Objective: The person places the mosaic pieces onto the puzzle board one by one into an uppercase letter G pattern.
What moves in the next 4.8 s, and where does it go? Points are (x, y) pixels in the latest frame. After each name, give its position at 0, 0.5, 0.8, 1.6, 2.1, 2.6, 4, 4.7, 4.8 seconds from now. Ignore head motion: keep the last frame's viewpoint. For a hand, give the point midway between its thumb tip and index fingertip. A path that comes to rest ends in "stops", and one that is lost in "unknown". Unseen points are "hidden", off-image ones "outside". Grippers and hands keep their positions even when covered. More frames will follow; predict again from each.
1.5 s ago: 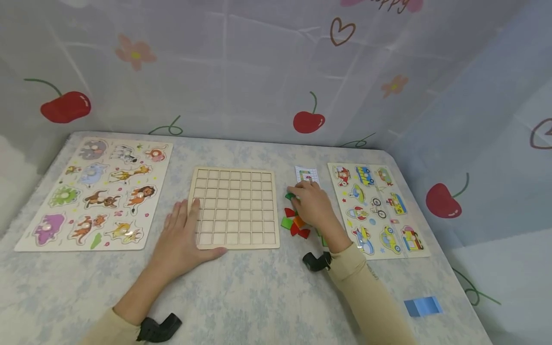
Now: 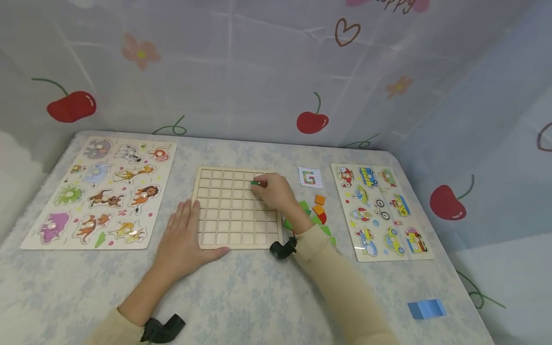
orange square tile: (320, 199) (320, 199) (320, 199) (320, 199) (320, 199) (303, 187) (238, 183) stops
right hand: (253, 183) (248, 189) (247, 188) (293, 191) (322, 200) (304, 188) (240, 182) (271, 187) (284, 191)

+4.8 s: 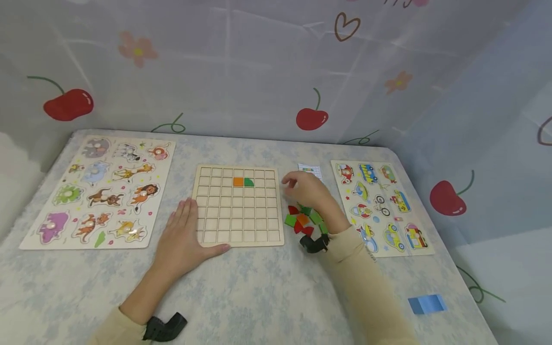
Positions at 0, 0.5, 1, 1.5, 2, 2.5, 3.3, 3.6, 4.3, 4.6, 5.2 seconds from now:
light green square tile: (302, 202) (301, 201) (282, 187) (238, 179) (226, 180) stops
dark green quarter-circle tile: (305, 210) (305, 210) (305, 210) (305, 210) (305, 210) (305, 210) (305, 210) (305, 209) (265, 184) (235, 180) (215, 180)
right hand: (284, 189) (305, 204) (285, 188) (240, 180) (229, 180) (243, 183) (310, 211) (310, 211) (268, 184) (239, 179) (218, 179)

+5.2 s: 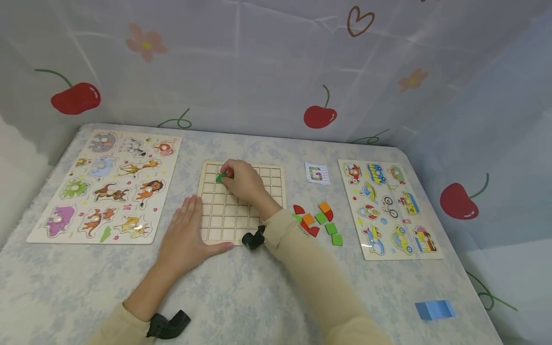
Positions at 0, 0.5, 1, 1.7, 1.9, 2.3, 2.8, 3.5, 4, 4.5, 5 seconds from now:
light green square tile: (296, 220) (296, 220) (296, 220) (295, 218) (295, 211) (263, 197) (229, 188) (219, 186) stops
right hand: (224, 177) (231, 179) (288, 210) (298, 222) (296, 214) (264, 197) (232, 189) (223, 189) (264, 193) (323, 206) (327, 209)

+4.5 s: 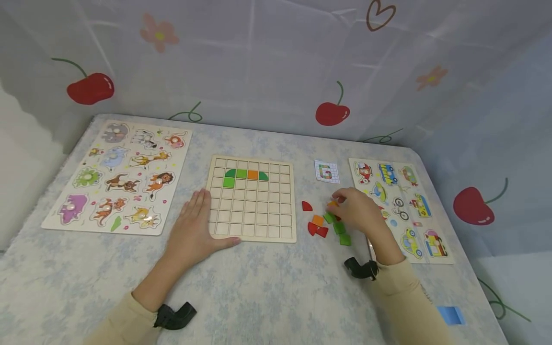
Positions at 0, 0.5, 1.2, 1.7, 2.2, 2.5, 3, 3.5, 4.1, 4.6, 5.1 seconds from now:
orange square tile: (332, 204) (331, 206) (271, 191) (233, 188) (226, 193) stops
light green square tile: (329, 218) (329, 218) (329, 218) (329, 218) (329, 218) (329, 218) (329, 217) (329, 217) (308, 200) (245, 200) (226, 201)
right hand: (331, 205) (335, 208) (275, 190) (235, 188) (229, 193) (235, 197) (297, 203) (332, 218) (311, 201) (248, 199) (230, 201)

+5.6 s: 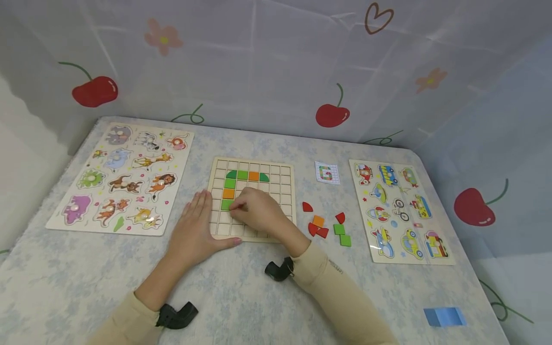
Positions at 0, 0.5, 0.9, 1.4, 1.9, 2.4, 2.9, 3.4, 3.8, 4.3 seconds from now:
red quarter-circle tile: (340, 218) (340, 218) (340, 218) (340, 219) (337, 219) (334, 212) (276, 202) (229, 208) (225, 213) (226, 216)
right hand: (232, 210) (284, 205) (332, 213) (343, 221) (339, 219) (334, 216) (277, 206) (229, 213) (226, 218) (239, 218)

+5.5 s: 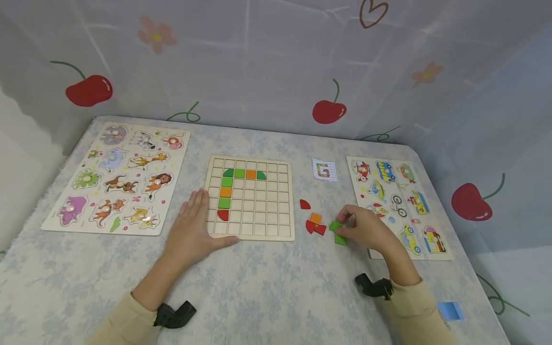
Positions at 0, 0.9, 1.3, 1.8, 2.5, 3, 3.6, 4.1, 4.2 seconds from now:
light green square tile: (336, 226) (246, 212) (235, 213) stops
orange square tile: (316, 218) (316, 218) (316, 218) (316, 218) (315, 217) (310, 212) (255, 214) (247, 216) (247, 216)
right hand: (340, 228) (250, 213) (239, 216) (250, 220) (320, 219) (313, 215) (260, 214) (251, 218) (251, 219)

